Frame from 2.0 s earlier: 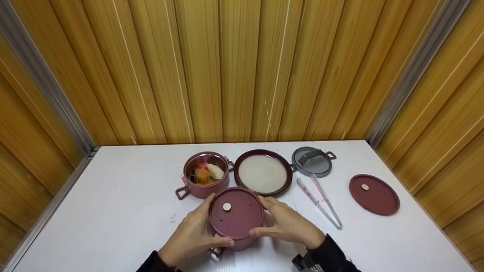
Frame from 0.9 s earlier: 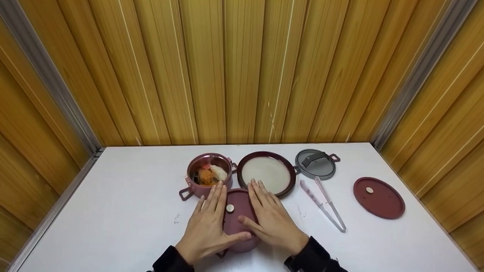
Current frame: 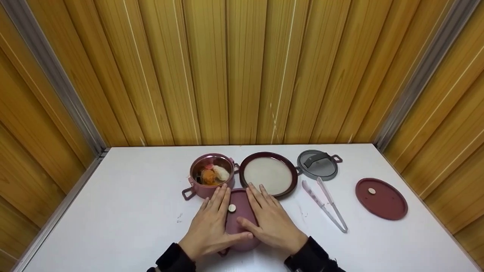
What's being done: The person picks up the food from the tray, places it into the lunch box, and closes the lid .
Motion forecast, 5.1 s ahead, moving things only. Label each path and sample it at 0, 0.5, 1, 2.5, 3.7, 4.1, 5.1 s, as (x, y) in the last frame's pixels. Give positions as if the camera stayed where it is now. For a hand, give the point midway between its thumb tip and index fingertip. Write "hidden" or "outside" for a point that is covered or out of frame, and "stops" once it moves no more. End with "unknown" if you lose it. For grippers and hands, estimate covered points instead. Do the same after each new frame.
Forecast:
right hand: (247, 206) (247, 206) (250, 207) (251, 210) (319, 181) (366, 175) (404, 205)

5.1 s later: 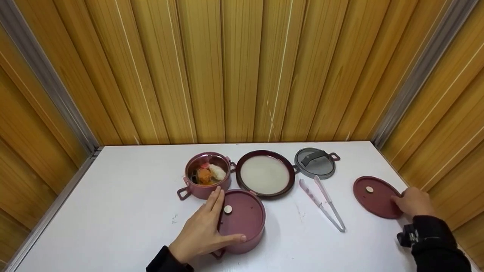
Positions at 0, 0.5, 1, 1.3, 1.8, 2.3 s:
round maroon lid with white valve: (379, 197) (378, 198) (377, 197) (376, 197) (374, 189) (360, 170)

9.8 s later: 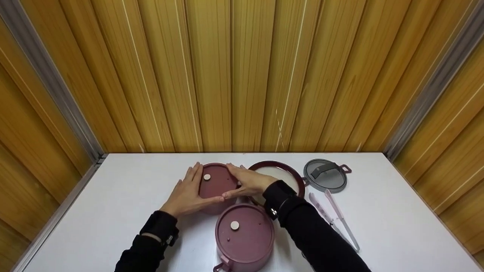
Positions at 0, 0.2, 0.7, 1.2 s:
left hand: (215, 182) (212, 185) (210, 195) (209, 194)
right hand: (229, 181) (230, 183) (232, 193) (231, 193)

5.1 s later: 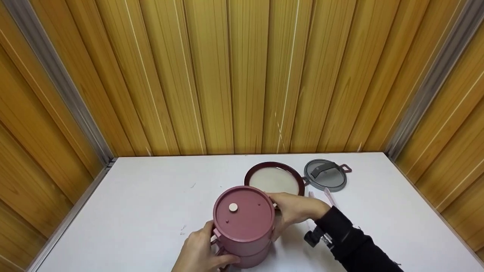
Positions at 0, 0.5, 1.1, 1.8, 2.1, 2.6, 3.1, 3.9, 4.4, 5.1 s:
maroon steel-lined lunch box tier with food: (245, 248) (245, 249) (247, 256) stops
left hand: (236, 241) (233, 238) (229, 237) (228, 236) (226, 239) (224, 240) (219, 237) (224, 241) (223, 215) (231, 205)
right hand: (263, 224) (267, 229) (273, 240) (279, 245) (280, 243) (277, 239) (282, 238) (282, 240) (283, 216) (272, 205)

